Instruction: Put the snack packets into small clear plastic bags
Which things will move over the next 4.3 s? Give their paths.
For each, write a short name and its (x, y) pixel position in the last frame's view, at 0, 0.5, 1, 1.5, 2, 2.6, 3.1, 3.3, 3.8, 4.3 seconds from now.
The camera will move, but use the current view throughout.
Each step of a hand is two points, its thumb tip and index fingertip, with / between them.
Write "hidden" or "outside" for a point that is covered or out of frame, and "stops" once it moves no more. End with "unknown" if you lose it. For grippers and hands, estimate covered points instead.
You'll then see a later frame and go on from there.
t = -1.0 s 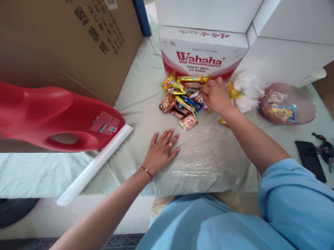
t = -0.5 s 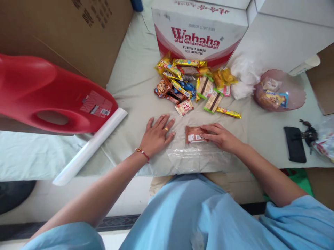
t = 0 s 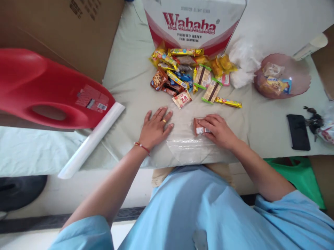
reddish-brown snack packet with barcode: (201, 127) (232, 116) (198, 126) (201, 128) stops
clear plastic bag: (196, 139) (196, 139) (196, 139) (201, 136) (197, 140) (204, 137) (199, 139) (199, 139) (199, 139) (199, 126)
left hand: (173, 125)/(173, 113) (173, 125)/(173, 113) (155, 131)/(155, 139) (181, 144)/(171, 145) (180, 144)/(172, 148) (190, 158)/(200, 157) (179, 138)/(176, 128) (173, 138)/(169, 126) (175, 158)/(179, 153) (172, 124)/(171, 126)
right hand: (203, 133)/(198, 123) (227, 123)/(228, 107) (209, 138)/(202, 131) (194, 157)/(187, 150) (195, 156)/(188, 151) (211, 145)/(208, 133) (222, 142)/(220, 132) (229, 146)/(226, 140) (224, 159)/(218, 159) (223, 119)/(220, 118)

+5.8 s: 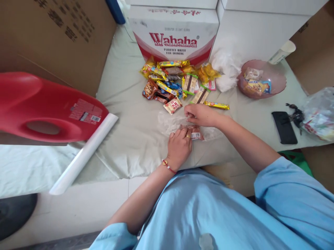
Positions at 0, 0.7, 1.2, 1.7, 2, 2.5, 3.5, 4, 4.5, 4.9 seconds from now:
reddish-brown snack packet with barcode: (195, 133) (188, 133) (193, 129) (193, 131) (186, 129) (185, 127) hidden hidden (268, 79) (268, 79)
clear plastic bag: (190, 127) (191, 133) (204, 130) (198, 132) (185, 129) (184, 127) hidden hidden (268, 79) (268, 79)
clear plastic bag: (226, 83) (226, 83) (226, 83) (226, 83) (226, 83) (226, 83) (226, 83) (226, 83) (226, 85) (229, 112)
left hand: (190, 137)/(192, 131) (161, 128)/(162, 127) (192, 132)/(196, 132) (192, 144)/(196, 133) (194, 144)/(196, 134) (167, 154)/(171, 153) (146, 153)/(146, 151) (146, 157)/(147, 154) (146, 156)/(147, 155) (165, 153)/(166, 154)
right hand: (189, 119)/(185, 118) (189, 140)/(180, 140) (191, 148)/(184, 145) (209, 132)/(209, 131) (190, 125)/(187, 126) (185, 135)/(184, 128) unknown

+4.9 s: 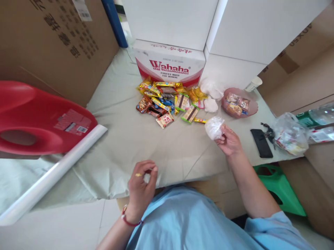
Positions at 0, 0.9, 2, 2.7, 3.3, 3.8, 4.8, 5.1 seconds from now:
clear plastic bag: (214, 128) (184, 153) (186, 152) (186, 147) (187, 144) (173, 146) (175, 148) (172, 146)
left hand: (154, 167)/(155, 167) (170, 149)/(167, 154) (172, 151)/(169, 151) (161, 143)/(158, 149) (160, 144)/(157, 150) (153, 143)/(150, 147) (130, 141)/(124, 136) (187, 158)/(180, 154)
right hand: (219, 127)/(221, 130) (201, 151)/(203, 154) (199, 147)/(199, 152) (210, 144)/(211, 148) (210, 142)/(208, 143) (180, 150)/(178, 151) (209, 158)/(202, 161) (194, 170)/(187, 173)

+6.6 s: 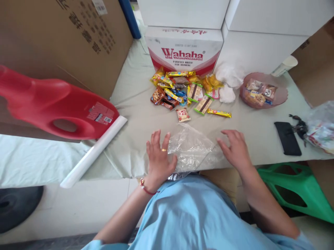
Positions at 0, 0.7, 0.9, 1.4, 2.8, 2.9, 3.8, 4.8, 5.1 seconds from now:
clear plastic bag: (192, 147) (186, 144) (185, 145) (186, 144) (184, 146) stops
yellow snack pouch: (212, 83) (212, 83) (212, 83) (212, 83) (212, 83) (212, 83) (212, 83) (223, 78) (186, 129)
brown cookie packet: (158, 96) (158, 96) (158, 96) (158, 96) (153, 98) (156, 101) (191, 94) (196, 106) (196, 106)
left hand: (173, 152)/(168, 135) (172, 140)/(171, 137) (162, 135)/(162, 138) (163, 135)/(164, 132) (174, 144)/(173, 130) stops
right hand: (214, 139)/(216, 132) (196, 129)/(198, 131) (201, 128)/(201, 130) (205, 127)/(205, 130) (155, 100)/(148, 98) (158, 102)/(154, 101) (191, 93)/(195, 91) (229, 85)/(227, 81) (201, 130)/(193, 128)

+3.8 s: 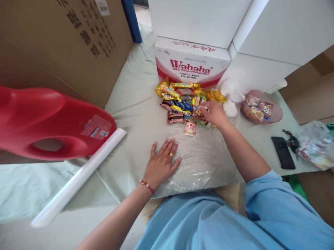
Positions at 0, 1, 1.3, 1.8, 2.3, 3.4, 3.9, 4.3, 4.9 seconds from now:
clear plastic bag: (198, 163) (198, 163) (198, 163) (198, 163) (198, 163) (194, 157) (186, 155) (187, 156) (188, 162)
yellow snack pouch: (217, 96) (231, 94) (195, 144) (190, 156) (194, 160) (196, 163) (199, 160) (198, 161) (196, 162)
brown cookie packet: (199, 106) (202, 119) stops
small cream and red snack packet: (190, 128) (190, 128) (190, 128) (190, 128) (190, 128) (190, 128) (188, 129) (187, 134) (190, 128)
left hand: (179, 158)/(179, 142) (180, 157)/(180, 142) (180, 158)/(180, 141) (180, 164)/(179, 147) (171, 167)/(176, 153) (154, 173)/(152, 167) (195, 168)/(200, 160) (194, 168)/(199, 161) (194, 168)/(197, 164)
right hand: (199, 106)/(201, 103) (238, 101)/(235, 97) (212, 146)/(203, 143) (195, 164)/(189, 153) (203, 171)/(198, 161) (212, 148)/(207, 144) (190, 138)/(188, 126) (184, 139)/(184, 136) (200, 162)/(192, 159)

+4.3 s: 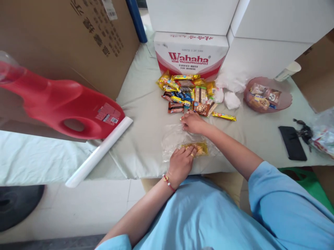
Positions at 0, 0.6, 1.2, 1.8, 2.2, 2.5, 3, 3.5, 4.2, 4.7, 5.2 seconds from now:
clear plastic bag: (184, 142) (183, 147) (197, 152) (197, 155) (202, 150) (200, 150) (187, 147) (199, 140) hidden hidden (253, 86)
yellow snack pouch: (196, 149) (194, 150) (190, 152) (192, 151) (195, 149) (196, 149) (186, 147) (199, 140) hidden hidden (253, 86)
clear plastic bag: (218, 95) (218, 95) (218, 95) (218, 95) (218, 95) (218, 95) (218, 95) (218, 95) (218, 95) (218, 95) (219, 113)
small cream and red snack packet: (185, 124) (188, 118) stops
left hand: (191, 155)/(197, 149) (191, 155)/(195, 152) (174, 149)/(178, 150) (175, 154)/(174, 154) (198, 162)/(202, 151) (195, 163)/(200, 152) (193, 164)/(197, 157) (172, 159)/(175, 156) (181, 150)/(183, 148) (149, 159)/(150, 157) (151, 160)/(153, 158)
right hand: (183, 129)/(183, 127) (196, 148)/(189, 146) (195, 159)/(188, 156) (196, 165)/(189, 160) (208, 158)/(203, 154) (214, 151)/(215, 147) (189, 144)/(188, 144) (201, 146)/(197, 138) unknown

